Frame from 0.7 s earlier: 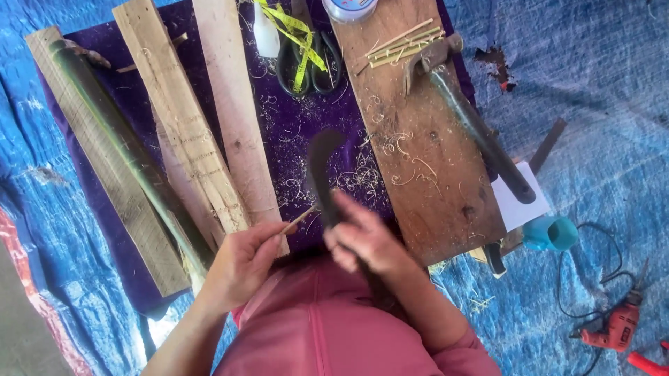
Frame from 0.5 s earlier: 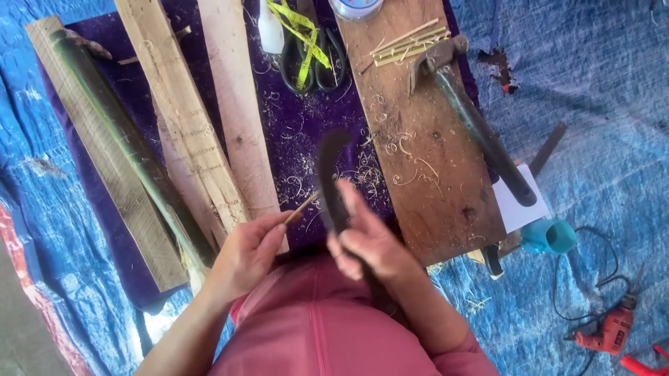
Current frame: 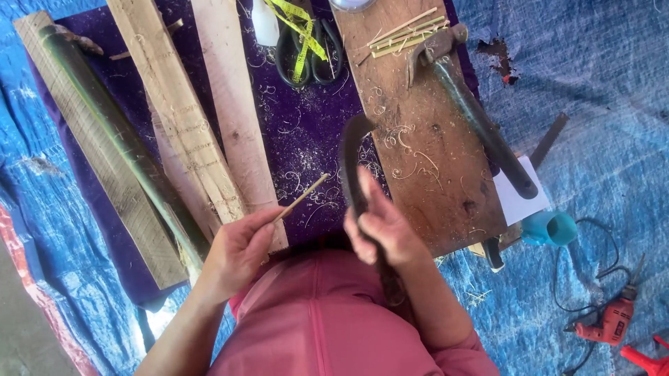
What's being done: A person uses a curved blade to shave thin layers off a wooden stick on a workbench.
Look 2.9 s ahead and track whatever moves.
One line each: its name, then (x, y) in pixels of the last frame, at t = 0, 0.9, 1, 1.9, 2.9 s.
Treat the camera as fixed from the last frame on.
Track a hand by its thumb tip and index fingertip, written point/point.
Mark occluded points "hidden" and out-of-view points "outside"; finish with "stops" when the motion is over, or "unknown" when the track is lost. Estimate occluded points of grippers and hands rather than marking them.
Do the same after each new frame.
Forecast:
curved dark blade: (359, 205) (366, 199) (368, 202) (331, 214) (365, 204)
thin wooden stick: (300, 198) (298, 212) (293, 206) (299, 219) (285, 212)
left hand: (267, 232)/(287, 223) (260, 242)/(282, 239) (259, 232)/(277, 238) (283, 235)/(283, 256) (257, 237)/(248, 270)
right hand: (360, 219)/(359, 167) (367, 204)/(361, 162) (370, 211)/(367, 163) (333, 228)/(317, 187) (363, 213)/(354, 165)

